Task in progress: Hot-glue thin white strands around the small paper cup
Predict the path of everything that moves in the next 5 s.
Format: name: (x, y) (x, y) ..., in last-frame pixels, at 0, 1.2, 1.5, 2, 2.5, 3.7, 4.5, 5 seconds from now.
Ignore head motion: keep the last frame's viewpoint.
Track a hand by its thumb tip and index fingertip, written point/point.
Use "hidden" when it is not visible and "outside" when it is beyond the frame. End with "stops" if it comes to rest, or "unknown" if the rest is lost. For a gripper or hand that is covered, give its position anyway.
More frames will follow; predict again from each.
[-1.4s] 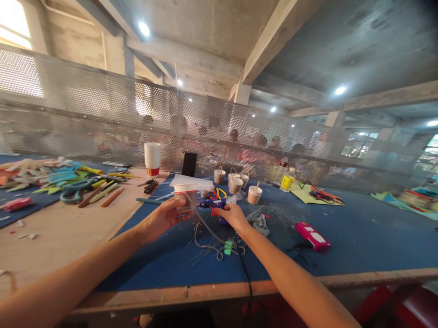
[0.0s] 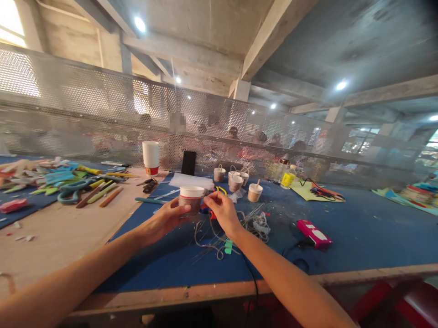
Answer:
small twine-wrapped paper cup: (191, 200) (192, 202) (193, 202) (194, 201) (194, 202) (192, 202) (182, 194) (182, 195)
left hand: (192, 206)/(198, 197) (192, 208)/(202, 198) (192, 209)/(201, 198) (194, 207)/(202, 202) (198, 211)/(203, 202) (198, 211)/(201, 204) (189, 204)/(191, 197) (186, 202)/(189, 198)
right hand: (205, 198)/(207, 201) (205, 199)/(208, 203) (205, 199)/(208, 203) (206, 197)/(208, 201) (203, 200)/(206, 204) (200, 204)/(203, 206) (218, 203)/(222, 204) (218, 207)/(226, 215)

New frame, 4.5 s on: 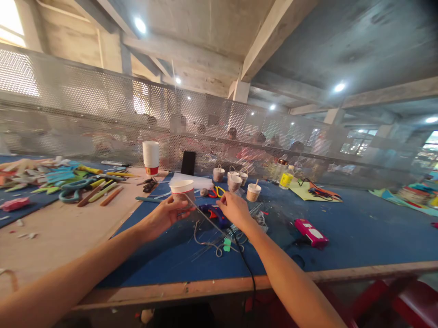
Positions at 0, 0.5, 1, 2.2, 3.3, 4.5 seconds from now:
blue hot glue gun: (215, 211) (214, 203) (221, 182) (205, 198) stops
right hand: (217, 202)/(221, 204) (218, 207)/(225, 214) (224, 187)/(222, 191) (202, 208)/(206, 210) stops

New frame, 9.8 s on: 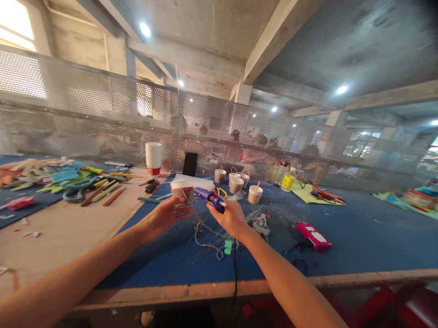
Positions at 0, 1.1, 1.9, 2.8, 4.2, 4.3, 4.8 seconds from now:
small twine-wrapped paper cup: (182, 194) (186, 196) (186, 197) (193, 201) stops
blue hot glue gun: (210, 198) (220, 201) hidden (211, 208) stops
left hand: (185, 200)/(189, 198) (190, 203)/(194, 198) (193, 203)/(194, 197) (196, 208)/(202, 201) (198, 210)/(204, 202) stops
right hand: (209, 206)/(212, 208) (218, 206)/(228, 214) (192, 212)/(199, 206) (209, 197)/(211, 202) stops

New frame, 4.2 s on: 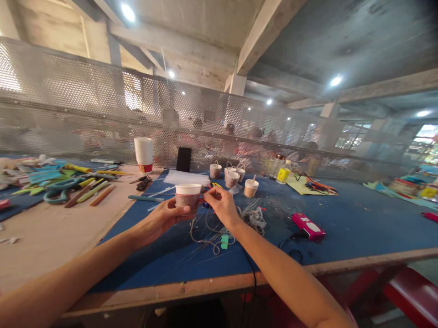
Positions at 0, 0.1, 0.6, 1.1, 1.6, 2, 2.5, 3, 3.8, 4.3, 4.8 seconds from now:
small twine-wrapped paper cup: (188, 199) (188, 199) (189, 200) (190, 200) (190, 200) (187, 197) (187, 198) (186, 196) (180, 193) stops
blue hot glue gun: (206, 204) (206, 204) (206, 204) (206, 204) (206, 204) hidden hidden hidden (216, 205) (227, 181) (218, 180)
thin white twine strand: (207, 223) (207, 223) (207, 224) (206, 224) (206, 223) (202, 224) (194, 225) (193, 224) (200, 219) stops
left hand: (193, 207)/(198, 198) (193, 207)/(198, 198) (193, 209)/(199, 197) (194, 212)/(200, 198) (194, 209)/(198, 199) (188, 203)/(196, 196) (190, 205)/(198, 197) (189, 204)/(195, 197) (184, 200)/(187, 196) stops
right hand: (205, 194)/(208, 200) (205, 194)/(208, 200) (204, 195)/(208, 200) (204, 196)/(208, 201) (203, 194)/(206, 199) (201, 196)/(201, 199) (196, 207)/(197, 202) (192, 211)/(192, 208) (220, 212)/(229, 215) (228, 186)/(228, 193) (223, 191)/(221, 193)

